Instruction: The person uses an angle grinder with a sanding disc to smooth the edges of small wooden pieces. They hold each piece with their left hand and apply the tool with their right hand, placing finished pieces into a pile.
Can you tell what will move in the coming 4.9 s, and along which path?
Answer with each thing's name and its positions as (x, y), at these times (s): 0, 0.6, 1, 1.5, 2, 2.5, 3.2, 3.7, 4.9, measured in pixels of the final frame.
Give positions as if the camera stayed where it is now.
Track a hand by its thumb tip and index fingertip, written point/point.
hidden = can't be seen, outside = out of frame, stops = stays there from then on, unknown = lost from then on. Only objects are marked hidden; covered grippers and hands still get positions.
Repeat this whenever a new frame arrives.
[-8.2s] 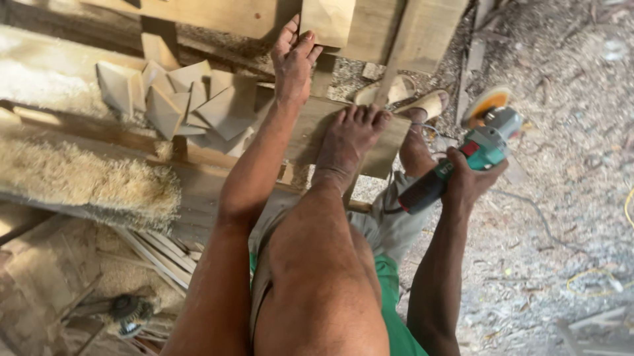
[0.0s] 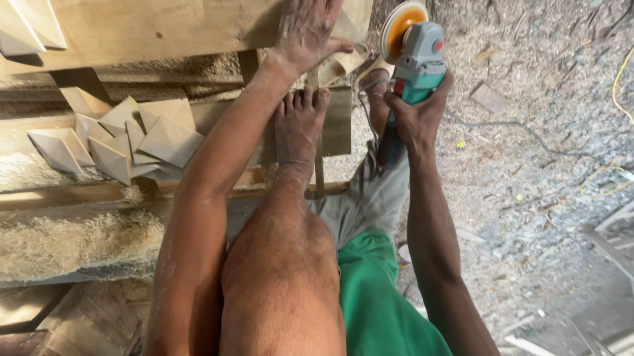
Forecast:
teal angle grinder with sanding disc: (413, 84) (393, 65) (408, 56) (401, 50) (425, 78) (404, 103) (363, 96) (385, 95) (438, 121)
faceted wooden pyramid piece: (351, 20) (338, 20) (349, 22) (345, 20) (352, 27) (341, 22) (338, 24) (336, 26) (358, 13)
left hand: (350, 57)/outside (342, 50)/outside (345, 53)/outside (343, 52)/outside (348, 50)/outside (335, 46)/(333, 21) (332, 34)/(333, 18) (333, 37)/(337, 16) (358, 30)/(353, 8)
right hand: (389, 97)/(435, 68) (370, 83)/(413, 44) (385, 71)/(423, 39) (379, 68)/(420, 30) (401, 86)/(445, 62) (376, 123)/(425, 78) (345, 118)/(385, 64) (360, 115)/(407, 66) (402, 134)/(462, 101)

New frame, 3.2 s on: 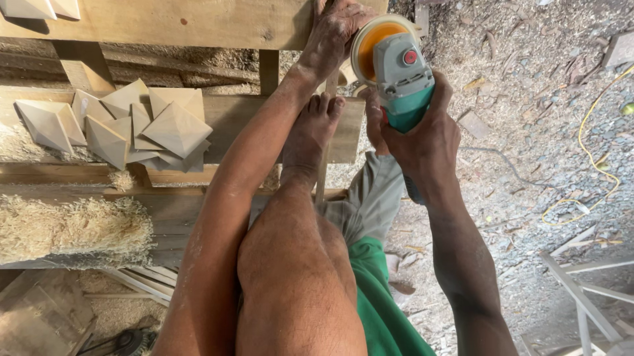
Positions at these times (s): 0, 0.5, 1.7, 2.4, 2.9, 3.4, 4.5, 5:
teal angle grinder with sanding disc: (406, 99) (425, 100) (472, 132) (405, 98) (425, 101) (448, 106) (409, 102) (437, 103)
faceted wooden pyramid piece: (382, 25) (380, 26) (404, 16) (389, 22) (378, 26) (390, 23) hidden (384, 24)
left hand: (373, 33)/(379, 17) (373, 37)/(383, 16) (400, 33)/(401, 11) (370, 27)/(374, 22) (382, 34)/(388, 17) (385, 39)/(388, 23) (377, 33)/(387, 18) (381, 33)/(390, 15)
right hand: (383, 118)/(434, 71) (396, 116)/(453, 75) (436, 140)/(497, 116) (383, 118)/(435, 70) (395, 119)/(454, 77) (415, 121)/(477, 86) (385, 120)/(441, 76) (408, 116)/(467, 78)

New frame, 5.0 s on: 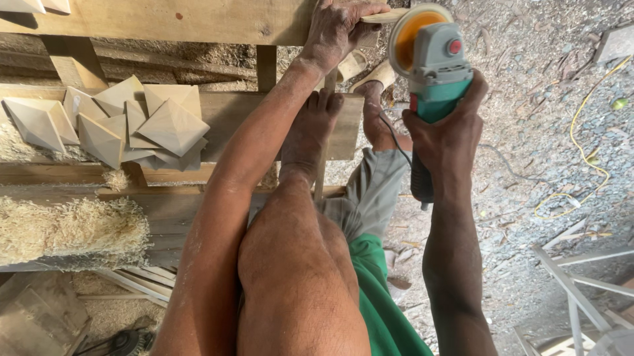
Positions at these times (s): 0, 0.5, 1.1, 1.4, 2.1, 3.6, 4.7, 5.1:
teal angle grinder with sanding disc: (436, 97) (409, 96) (482, 124) (460, 117) (412, 98) (418, 94) (466, 135) (424, 134)
faceted wooden pyramid piece: (381, 17) (394, 22) (409, 27) (392, 22) hidden hidden (259, 25) (186, 32)
left hand: (378, 26)/(387, 8) (375, 26)/(384, 14) (405, 26)/(404, 13) (384, 32)/(389, 13) (373, 28)/(383, 10) (369, 29)/(379, 11) (271, 46)/outside (199, 54)/(154, 10)
right hand: (407, 110)/(465, 71) (383, 115)/(442, 71) (448, 133)/(513, 107) (427, 129)/(489, 98) (386, 117)/(441, 70) (390, 111)/(444, 72) (455, 134)/(476, 106) (413, 138)/(424, 109)

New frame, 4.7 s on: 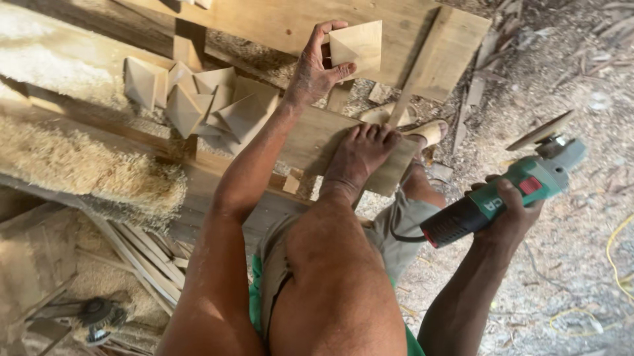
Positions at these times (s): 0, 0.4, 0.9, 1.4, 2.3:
teal angle grinder with sanding disc: (510, 188) (472, 177) (472, 184) (470, 188) (467, 192)
faceted wooden pyramid piece: (357, 50) (296, 40) (230, 14) (221, 13) outside
left hand: (360, 69)/(344, 25) (300, 59)/(277, 17) (206, 8)/(192, 2) (229, 31)/(216, 14) (220, 10)/outside
right hand: (502, 183)/(524, 165) (462, 176)/(475, 156) (471, 186)/(465, 168) (473, 191)/(466, 174) (468, 197)/(461, 182)

